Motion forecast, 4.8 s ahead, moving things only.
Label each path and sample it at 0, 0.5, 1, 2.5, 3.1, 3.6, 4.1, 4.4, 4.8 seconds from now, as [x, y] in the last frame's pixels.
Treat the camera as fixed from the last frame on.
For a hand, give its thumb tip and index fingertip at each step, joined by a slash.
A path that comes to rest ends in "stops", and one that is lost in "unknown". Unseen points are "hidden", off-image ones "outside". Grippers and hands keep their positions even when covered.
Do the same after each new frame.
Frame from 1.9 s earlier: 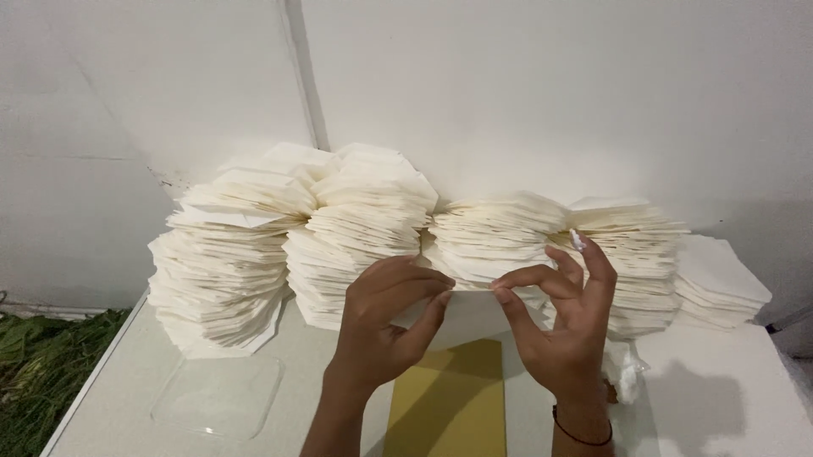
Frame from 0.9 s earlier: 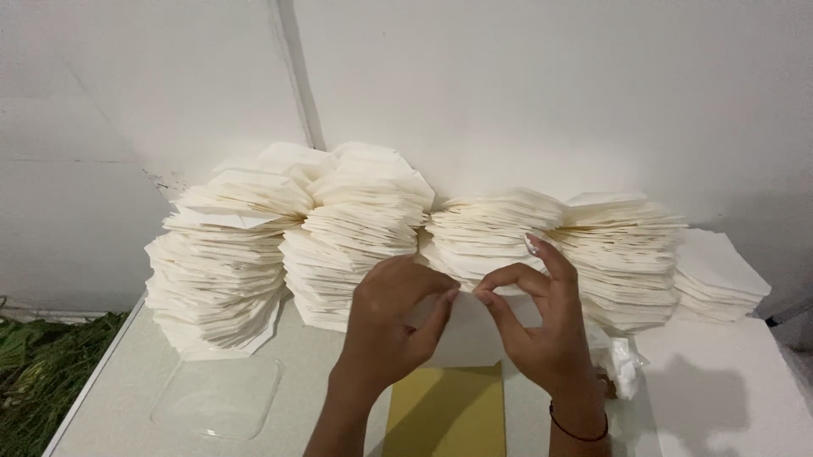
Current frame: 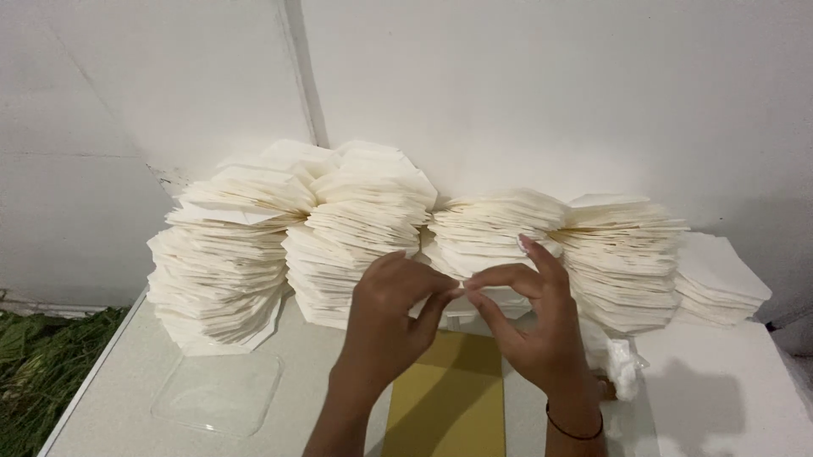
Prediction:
white folded paper bag: [465, 302] [475, 312] [476, 312] [475, 313] [471, 322] [468, 311] [467, 321] [467, 312] [468, 321]
left hand: [456, 285]/[454, 291] [442, 278]/[438, 279] [454, 285]/[453, 284] [422, 271]/[424, 268] [452, 284]/[452, 290] [445, 279]/[449, 284] [451, 283]/[454, 286] stops
right hand: [470, 299]/[519, 236] [505, 276]/[559, 233] [501, 275]/[504, 268] [522, 266]/[572, 237] [486, 288]/[521, 265] [476, 281]/[514, 237] [468, 290]/[507, 237] [468, 274]/[515, 227] [469, 282]/[506, 234]

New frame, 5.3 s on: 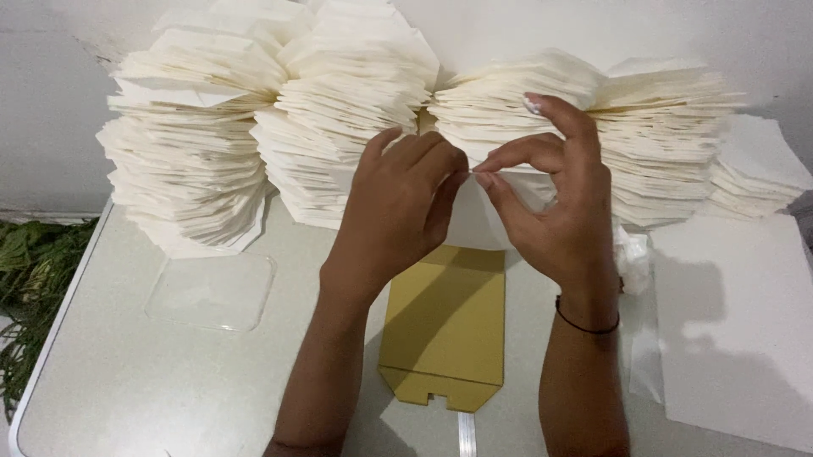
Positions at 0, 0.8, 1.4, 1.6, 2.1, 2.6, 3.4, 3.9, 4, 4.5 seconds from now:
white folded paper bag: [471, 213] [460, 209] [462, 216] [464, 214] [465, 213] [476, 204] [472, 188] [470, 255] [471, 272] [444, 263]
left hand: [451, 173]/[457, 178] [414, 170]/[426, 171] [423, 162]/[426, 165] [457, 174]/[441, 153] [451, 173]/[447, 177] [424, 173]/[426, 162] [409, 160]/[383, 130] [444, 261]/[454, 250] [417, 281]/[426, 275] [426, 303]/[429, 300]
right hand: [476, 172]/[531, 100] [478, 167]/[519, 107] [484, 165]/[537, 107] [484, 162]/[537, 103] [486, 165]/[541, 104] [523, 151]/[547, 130] [567, 145]/[654, 84] [513, 246]/[555, 205] [527, 268]/[570, 230] [482, 301]/[490, 305]

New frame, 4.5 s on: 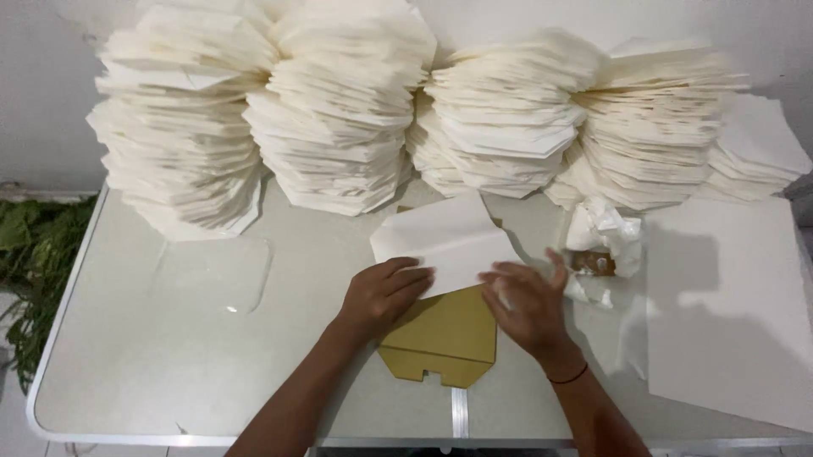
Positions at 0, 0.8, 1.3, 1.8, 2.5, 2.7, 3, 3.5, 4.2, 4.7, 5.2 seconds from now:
white folded paper bag: [445, 246] [456, 249] [440, 252] [426, 249] [453, 249] [457, 249] [456, 245] [468, 254] [461, 264] stops
left hand: [427, 286]/[430, 283] [445, 298]/[442, 302] [418, 298]/[417, 299] [397, 287]/[395, 299] [444, 306]/[441, 309] [440, 301]/[440, 303] [441, 299]/[440, 301] [428, 291]/[430, 290] [431, 309]/[432, 309] [439, 325]/[437, 322] [425, 303]/[428, 305]
right hand: [482, 284]/[490, 288] [460, 309]/[455, 317] [501, 288]/[497, 296] [517, 266]/[524, 270] [462, 314]/[464, 320] [466, 311]/[468, 320] [465, 303]/[471, 305] [480, 310]/[492, 314] [471, 312]/[491, 331] [476, 323]/[480, 340] [482, 319]/[500, 350]

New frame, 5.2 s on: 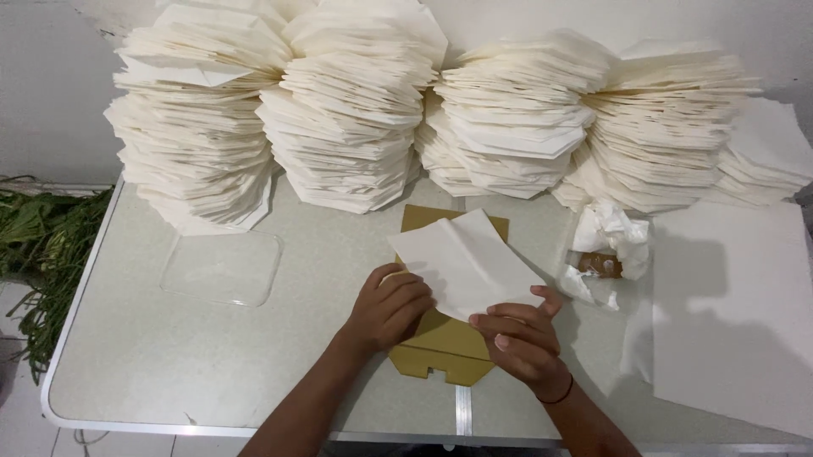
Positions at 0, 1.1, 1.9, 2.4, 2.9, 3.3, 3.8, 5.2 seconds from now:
white folded paper bag: [466, 265] [502, 261] [439, 215] [441, 219] [413, 207] [438, 242] [446, 213] [440, 246]
left hand: [428, 299]/[430, 301] [372, 248]/[379, 246] [463, 280]/[431, 313] [454, 304]/[448, 285] [452, 310]/[454, 283] [447, 292]/[456, 270] [462, 303]/[443, 272] [424, 283]/[437, 275]
right hand: [484, 316]/[501, 345] [586, 284]/[637, 286] [469, 303]/[498, 258] [515, 269]/[536, 245] [450, 311]/[511, 257] [491, 288]/[548, 249] [499, 282]/[533, 242] [477, 304]/[518, 332]

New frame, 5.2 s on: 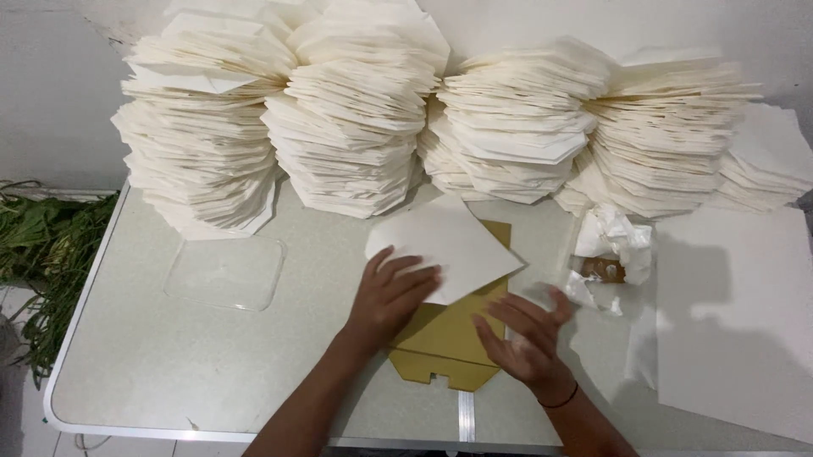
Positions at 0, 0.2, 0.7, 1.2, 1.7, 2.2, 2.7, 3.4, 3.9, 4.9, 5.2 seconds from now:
white folded paper bag: [441, 251] [450, 254] [444, 261] [448, 274] [435, 272] [450, 262] [463, 268] [470, 279] [453, 274] stops
left hand: [425, 288]/[437, 281] [448, 304]/[455, 294] [442, 313]/[445, 315] [410, 304]/[413, 306] [454, 332]/[450, 325] [441, 305]/[441, 309] [429, 308]/[433, 303] [447, 340]/[450, 338] [440, 325]/[442, 328] [446, 319]/[445, 324] [444, 319]/[444, 319]
right hand: [478, 310]/[519, 338] [463, 305]/[484, 313] [489, 315]/[488, 326] [525, 276]/[526, 278] [474, 312]/[496, 334] [484, 304]/[497, 316] [490, 323]/[508, 344] [496, 325]/[490, 338] [493, 312]/[490, 320] [471, 327]/[476, 334] [472, 321]/[477, 329]

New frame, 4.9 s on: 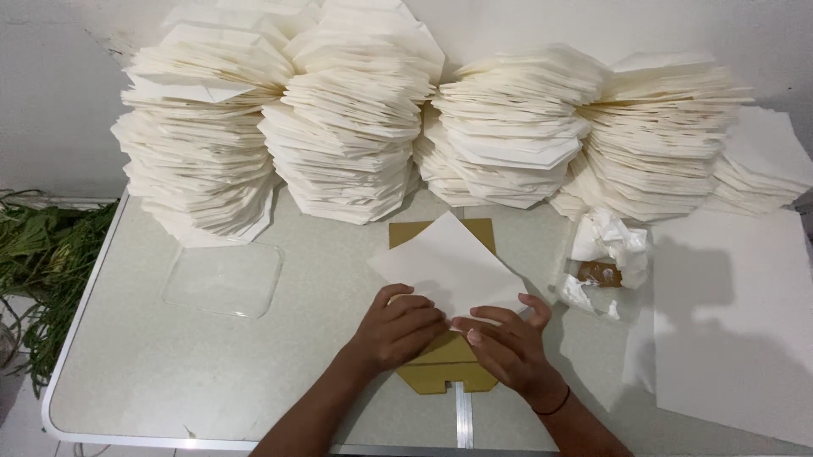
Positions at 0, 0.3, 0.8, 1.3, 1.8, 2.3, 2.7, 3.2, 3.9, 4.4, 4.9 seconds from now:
white folded paper bag: [448, 273] [451, 272] [460, 278] [464, 284] [486, 276] [451, 247] [438, 236] [430, 230] stops
left hand: [443, 322]/[442, 327] [441, 322]/[441, 322] [424, 310]/[434, 307] [384, 273]/[389, 283] [367, 254]/[373, 241] [463, 318]/[458, 293] [457, 309]/[436, 284] [454, 309]/[426, 275] [454, 305]/[435, 288] [455, 307]/[438, 296] [453, 304]/[439, 301]
right hand: [468, 329]/[472, 336] [469, 324]/[473, 332] [480, 328]/[489, 344] [527, 310]/[554, 328] [579, 280]/[614, 274] [515, 290]/[540, 254] [466, 309]/[494, 268] [509, 281]/[533, 257] [483, 289]/[508, 258] [477, 294]/[508, 262] [503, 280]/[540, 256]

